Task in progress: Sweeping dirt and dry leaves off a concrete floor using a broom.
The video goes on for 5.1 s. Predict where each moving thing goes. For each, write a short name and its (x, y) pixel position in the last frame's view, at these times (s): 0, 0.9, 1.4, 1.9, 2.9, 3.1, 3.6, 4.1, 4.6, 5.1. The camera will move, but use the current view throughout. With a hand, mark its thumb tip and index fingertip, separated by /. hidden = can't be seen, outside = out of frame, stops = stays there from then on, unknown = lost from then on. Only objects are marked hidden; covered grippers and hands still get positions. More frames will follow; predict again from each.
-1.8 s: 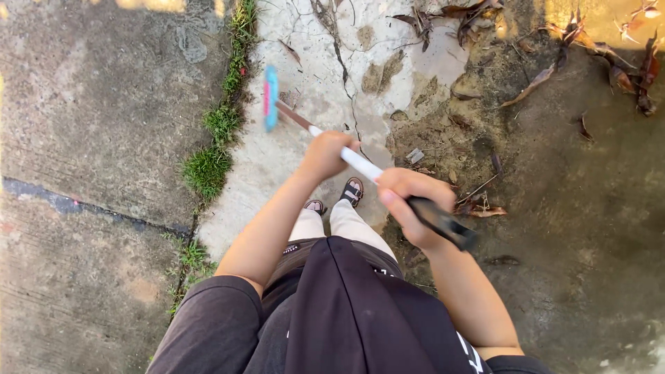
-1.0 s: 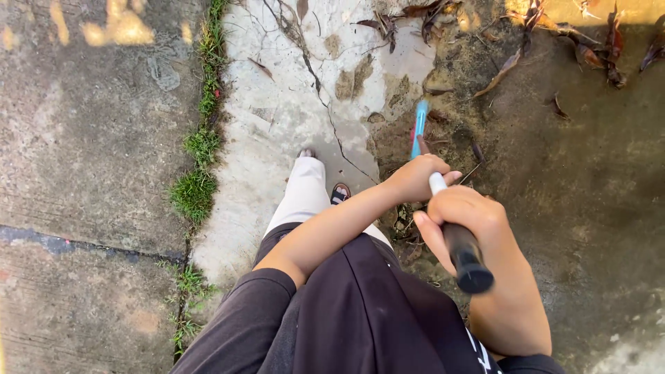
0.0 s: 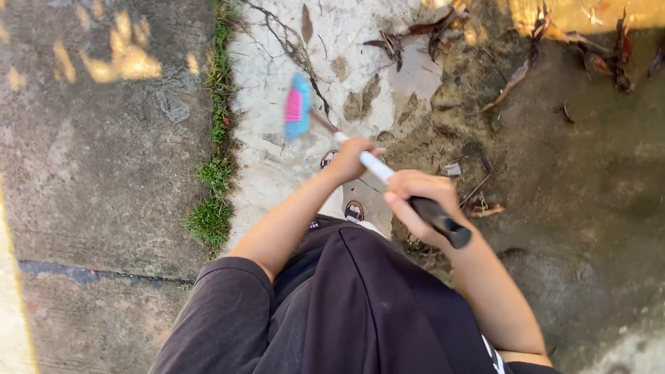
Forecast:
broom with blue and pink head: (351, 146) (325, 109) (412, 133) (418, 108) (522, 27) outside outside outside outside outside
bunch of dry brown leaves: (421, 34) (421, 34) (421, 34) (421, 34) outside (499, 50) stops
left hand: (385, 153)/(375, 159) (349, 125)/(350, 124) (431, 143)/(415, 148) (437, 127)/(414, 132) (520, 59)/(498, 68) (545, 31)/(522, 48) (379, 35)/(369, 35) (540, 15)/(522, 24) outside outside
right hand: (387, 192)/(403, 209) (395, 126)/(403, 144) (381, 162)/(394, 174) (421, 146)/(443, 179) (550, 15)/(565, 39) outside outside/(454, 2) outside outside outside

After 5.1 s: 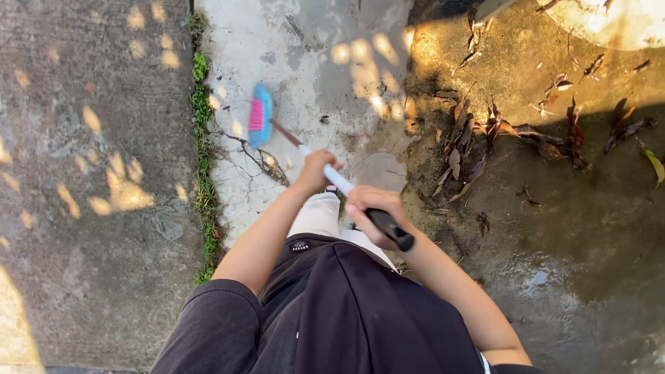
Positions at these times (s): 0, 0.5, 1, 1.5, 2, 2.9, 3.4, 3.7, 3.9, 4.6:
broom with blue and pink head: (317, 161) (419, 165) (294, 132) (340, 121) (460, 105) (511, 95) (574, 78) (498, 76) (539, 103) outside
left hand: (343, 165)/(335, 169) (441, 167)/(425, 177) (326, 139)/(317, 147) (371, 128)/(366, 135) (468, 120)/(447, 131) (504, 112)/(490, 121) (532, 108)/(509, 117) (467, 100)/(453, 106) (501, 126)/(488, 130) (585, 155)/(581, 154)
right hand: (347, 204)/(361, 217) (386, 199)/(403, 225) (335, 160)/(351, 183) (353, 155)/(368, 175) (473, 151)/(500, 182) (528, 104)/(543, 119) outside (605, 87)/(600, 117) (630, 119)/(626, 150) outside

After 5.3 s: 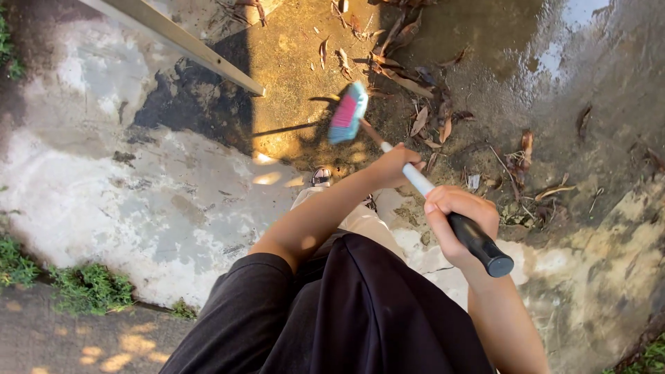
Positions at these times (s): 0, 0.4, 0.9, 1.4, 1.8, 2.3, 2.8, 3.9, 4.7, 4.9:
broom with blue and pink head: (401, 162) (429, 179) (347, 147) (455, 187) (506, 204) (407, 146) (493, 197) (468, 140) (509, 111) (425, 53)
bunch of dry brown leaves: (424, 102) (424, 102) (424, 102) (495, 122) (558, 146) (461, 108) stops
left hand: (424, 166)/(411, 175) (447, 183)/(432, 188) (356, 159)/(348, 162) (455, 188)/(437, 194) (493, 206)/(475, 211) (392, 154)/(383, 155) (490, 201)/(477, 208) (468, 154)/(455, 154) (498, 125)/(480, 130) (429, 79)/(412, 85)
right hand: (427, 199)/(443, 226) (436, 233)/(452, 268) (382, 202)/(390, 220) (440, 226)/(450, 240) (491, 252)/(504, 271) (481, 179)/(490, 197) (492, 232)/(506, 249) (510, 181)/(513, 192) (599, 143)/(609, 176) (508, 66)/(518, 96)

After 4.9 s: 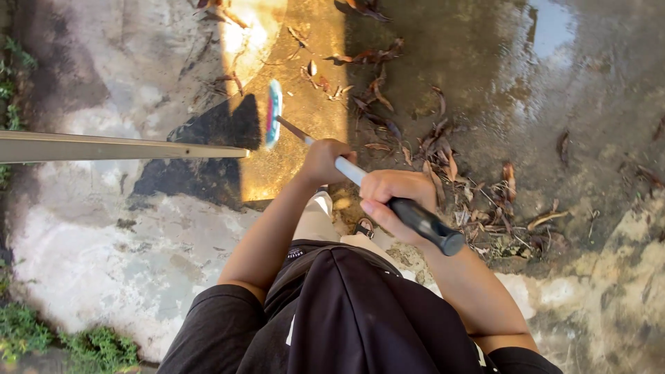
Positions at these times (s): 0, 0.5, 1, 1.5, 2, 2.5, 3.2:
broom with blue and pink head: (330, 157) (236, 104) (352, 127) (314, 93) (331, 108) (391, 128) (336, 114)
left hand: (359, 160)/(344, 166) (264, 123)/(256, 124) (377, 148)/(362, 154) (351, 121)/(339, 130) (354, 131)/(345, 137) (415, 146)/(394, 152) (357, 140)/(350, 142)
right hand: (359, 199)/(381, 216) (241, 132)/(256, 145) (300, 141)/(310, 151) (310, 111)/(333, 143) (327, 124)/(340, 145) (369, 140)/(385, 170) (347, 128)/(358, 150)

